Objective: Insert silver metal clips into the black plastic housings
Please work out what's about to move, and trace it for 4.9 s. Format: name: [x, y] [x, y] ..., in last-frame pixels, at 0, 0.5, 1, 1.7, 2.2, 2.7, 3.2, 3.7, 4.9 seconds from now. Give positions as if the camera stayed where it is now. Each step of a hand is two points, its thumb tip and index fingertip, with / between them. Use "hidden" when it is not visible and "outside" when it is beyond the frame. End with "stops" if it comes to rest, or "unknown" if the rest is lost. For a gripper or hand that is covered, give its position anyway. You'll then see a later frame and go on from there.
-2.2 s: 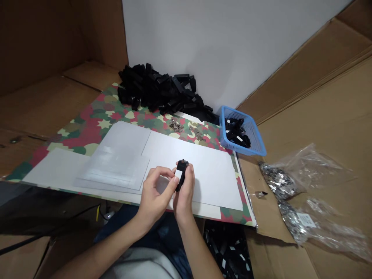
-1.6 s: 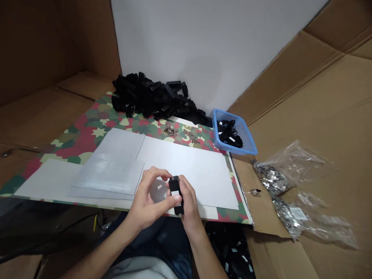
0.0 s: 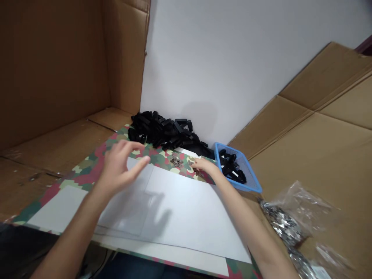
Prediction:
black plastic housing: hidden hidden [167, 151] [185, 240] [177, 214] [176, 205] [183, 227] [182, 226] [180, 231]
silver metal clip: hidden hidden hidden [182, 219] [188, 217] [193, 215] [204, 210] [195, 212] [194, 223]
left hand: [148, 158]/[145, 152] [160, 144]/[157, 139] [159, 154]/[159, 151] [171, 224]/[182, 219] unknown
right hand: [190, 167]/[190, 165] [193, 161]/[194, 158] [195, 162]/[196, 167] [189, 216]/[185, 224] [187, 217]/[184, 224] [194, 212]/[193, 213] [205, 210]/[206, 215] [198, 211]/[199, 214] [194, 219]/[190, 223]

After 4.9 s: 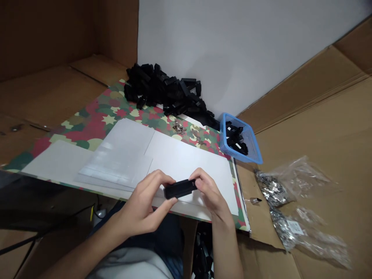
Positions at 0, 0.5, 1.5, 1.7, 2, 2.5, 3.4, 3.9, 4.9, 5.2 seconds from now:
black plastic housing: [180, 189] [175, 196] [175, 196] [174, 198] [174, 200] [174, 198] [186, 193] [191, 197] [190, 198] [188, 194]
silver metal clip: [195, 184] hidden hidden hidden [190, 199] [189, 198] [205, 196] [209, 201] hidden hidden
silver metal clip: hidden hidden hidden hidden hidden hidden hidden [175, 125] [165, 169] [167, 178]
left hand: [173, 196]/[175, 188] [185, 199]/[182, 205] [184, 195]/[179, 201] [182, 197]/[178, 200] [180, 200]/[176, 200] [181, 198]/[176, 200] [177, 122]/[174, 119] [178, 125]/[176, 122] [167, 169]/[167, 169] [167, 173]/[166, 175]
right hand: [195, 180]/[190, 183] [185, 200]/[183, 195] [190, 201]/[185, 197] [187, 202]/[189, 200] [188, 203]/[190, 203] [189, 201]/[191, 203] [198, 197]/[200, 193] [201, 202]/[203, 198] [198, 202]/[200, 196] [196, 198]/[197, 193]

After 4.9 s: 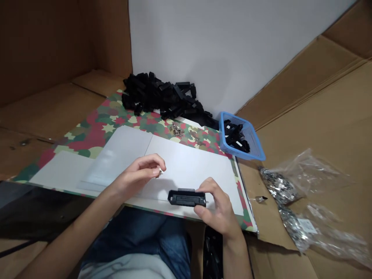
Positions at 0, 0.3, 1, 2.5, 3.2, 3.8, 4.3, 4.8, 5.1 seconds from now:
black plastic housing: [187, 198] [184, 194] [183, 199] [182, 208] [180, 213] [182, 220] [182, 222] [182, 224] [189, 222]
silver metal clip: [160, 171] [163, 180] [169, 187] hidden hidden hidden hidden hidden hidden
left hand: [162, 171]/[162, 171] [162, 175]/[161, 177] [168, 186]/[168, 184] [171, 210]/[182, 202] [172, 215]/[182, 213] [175, 222]/[181, 222] [181, 228]/[186, 225] [182, 230]/[183, 228] [179, 222]/[183, 211]
right hand: [195, 203]/[196, 196] [193, 199]/[192, 193] [188, 201]/[188, 199] [176, 208]/[178, 204] [179, 214]/[183, 208] [180, 224]/[186, 215] [182, 225]/[186, 217] [182, 225]/[186, 217] [179, 243]/[181, 214]

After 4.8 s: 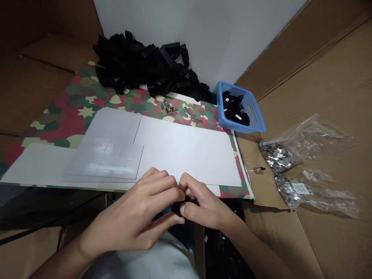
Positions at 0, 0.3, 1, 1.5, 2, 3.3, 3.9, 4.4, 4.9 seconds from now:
black plastic housing: [180, 206] [186, 202] [183, 198] [186, 204] [187, 201] [196, 160] [182, 169] stops
silver metal clip: hidden hidden [168, 189] hidden hidden hidden [186, 152] stops
small white sticker: hidden hidden hidden hidden hidden [128, 138] [178, 170] stops
left hand: [179, 211]/[180, 210] [175, 205]/[179, 194] [169, 192]/[163, 197] [167, 203]/[181, 193] [158, 194]/[166, 179] [126, 145]/[122, 148] [173, 170]/[170, 177] [174, 172]/[171, 178] [171, 169]/[170, 169]
right hand: [180, 206]/[183, 198] [177, 223]/[178, 195] [173, 208]/[172, 190] [188, 210]/[179, 199] [186, 203]/[180, 193] [195, 153]/[189, 153] [189, 163]/[172, 159] [188, 164]/[172, 160] [188, 161]/[170, 161]

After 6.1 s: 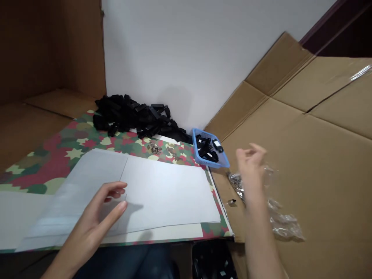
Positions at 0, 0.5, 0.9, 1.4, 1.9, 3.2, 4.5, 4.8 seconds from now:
black plastic housing: hidden hidden hidden hidden [135, 138] [144, 216] [142, 245] [142, 241]
silver metal clip: hidden hidden hidden hidden hidden [165, 197] [164, 214] [169, 206]
left hand: [123, 197]/[124, 186] [110, 204]/[105, 187] [110, 158]/[107, 151] [142, 135]/[139, 131] [126, 141]/[132, 150] [153, 192]/[158, 202] [154, 224]/[160, 230] [151, 208]/[160, 222]
right hand: [236, 152]/[243, 149] [197, 148]/[195, 152] [175, 157]/[177, 154] [173, 153]/[174, 151] [176, 151]/[177, 151] [170, 196]/[172, 206] [166, 211]/[167, 219] [174, 203]/[173, 214]

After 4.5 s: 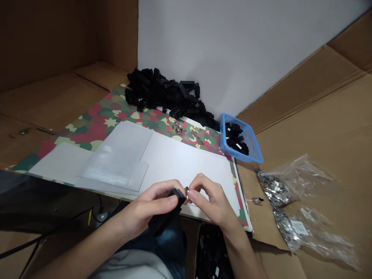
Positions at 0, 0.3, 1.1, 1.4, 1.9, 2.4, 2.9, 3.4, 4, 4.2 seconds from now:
black plastic housing: [167, 212] [166, 208] [168, 212] [168, 220] [169, 212] [171, 212] [168, 214] [165, 215] [191, 198] [196, 196]
silver metal clip: [187, 191] [194, 185] [187, 199] [184, 203] [184, 213] [185, 214] [183, 214] [181, 215] hidden hidden
left hand: [181, 197]/[184, 204] [176, 182]/[183, 196] [178, 187]/[186, 204] [182, 195]/[182, 216] [182, 212]/[179, 220] [185, 211]/[180, 220] [181, 214]/[178, 221] [177, 216]/[173, 222] [188, 169]/[187, 174] [209, 203]/[201, 193]
right hand: [189, 188]/[190, 196] [199, 183]/[198, 193] [185, 202]/[182, 191] [180, 213]/[181, 206] [182, 214]/[183, 211] [182, 215]/[183, 211] [179, 222]/[185, 215] [177, 219]/[183, 217] [199, 204]/[202, 200] [207, 200]/[210, 198]

